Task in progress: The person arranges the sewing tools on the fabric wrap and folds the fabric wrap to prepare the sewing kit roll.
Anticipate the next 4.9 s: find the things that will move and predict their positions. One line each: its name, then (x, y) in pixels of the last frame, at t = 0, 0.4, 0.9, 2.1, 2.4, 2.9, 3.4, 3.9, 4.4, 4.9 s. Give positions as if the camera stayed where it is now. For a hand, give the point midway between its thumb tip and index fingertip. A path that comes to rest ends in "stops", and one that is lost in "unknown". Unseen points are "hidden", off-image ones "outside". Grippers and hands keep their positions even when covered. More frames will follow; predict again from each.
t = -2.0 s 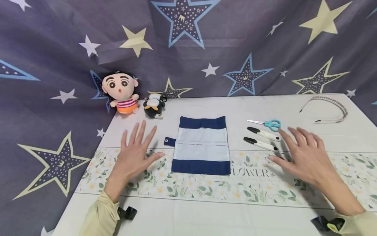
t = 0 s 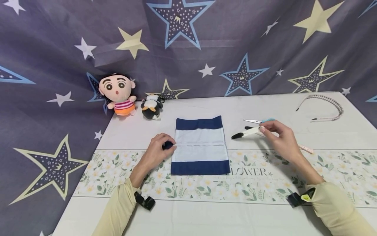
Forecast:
white thread snips with black cap: (247, 132) (236, 131) (217, 129) (201, 132) (200, 134) (198, 136) (196, 140) (196, 144) (196, 146) (196, 147)
right hand: (256, 127) (244, 123) (224, 120) (201, 118) (200, 120) (198, 122) (194, 125) (192, 130) (192, 133) (192, 135)

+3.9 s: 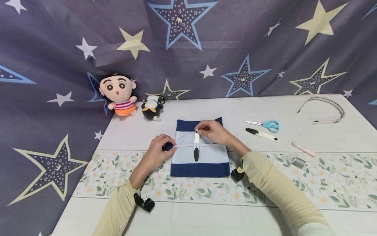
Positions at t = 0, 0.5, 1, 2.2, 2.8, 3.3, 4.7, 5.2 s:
white thread snips with black cap: (262, 134) (262, 134) (262, 134) (262, 134) (262, 134) (262, 134) (264, 132) (265, 128)
left hand: (173, 146) (173, 147) (173, 147) (174, 146) (180, 146) (183, 146) stops
right hand: (193, 131) (193, 134) (193, 136) (227, 129) (264, 131) (270, 138) (273, 133) (275, 123)

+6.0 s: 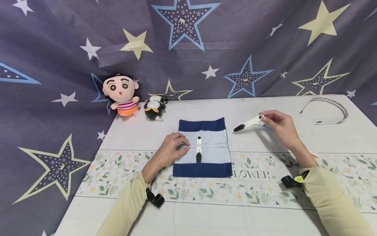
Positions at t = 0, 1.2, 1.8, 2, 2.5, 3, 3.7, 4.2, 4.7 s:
white thread snips with black cap: (249, 123) (208, 127) (200, 130) (199, 131) (197, 131) (197, 131) (194, 134) (194, 137) (193, 141)
right hand: (257, 116) (213, 115) (202, 117) (200, 117) (197, 117) (196, 118) (191, 120) (191, 124) (189, 127)

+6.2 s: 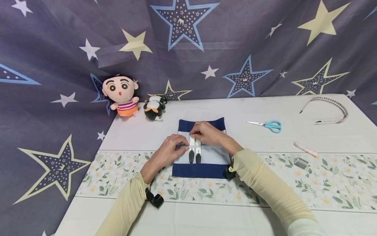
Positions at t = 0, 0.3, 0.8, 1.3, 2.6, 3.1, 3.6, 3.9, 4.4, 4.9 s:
scissors with turquoise handles: (266, 125) (266, 125) (266, 125) (266, 125) (266, 125) (266, 125) (266, 125) (265, 124) (263, 120) (254, 117)
left hand: (185, 146) (185, 146) (185, 147) (181, 146) (174, 147) stops
right hand: (187, 135) (187, 137) (187, 136) (203, 126) (277, 122) (274, 123) (275, 123) (275, 121) (272, 114) (262, 110)

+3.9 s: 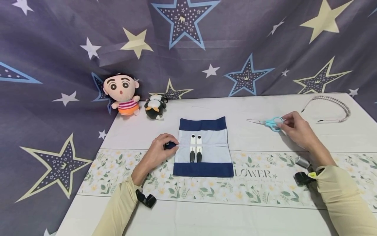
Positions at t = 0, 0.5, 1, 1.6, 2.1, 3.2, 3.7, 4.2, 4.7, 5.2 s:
scissors with turquoise handles: (267, 123) (265, 119) (255, 116) (230, 124) (219, 129) (212, 134) (209, 139) (209, 143) stops
right hand: (276, 120) (274, 113) (263, 109) (236, 113) (222, 116) (208, 121) (203, 125) (202, 128) stops

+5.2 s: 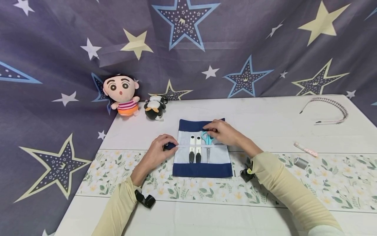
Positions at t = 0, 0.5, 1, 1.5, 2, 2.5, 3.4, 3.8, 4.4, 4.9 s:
pink seam ripper: (306, 149) (306, 149) (306, 149) (306, 149) (305, 149) (306, 149) (290, 137) (274, 132) (249, 127) (232, 127)
right hand: (202, 131) (222, 123) (268, 124) (302, 138) (308, 150) (308, 151) (294, 134) (277, 128) (252, 123) (234, 122)

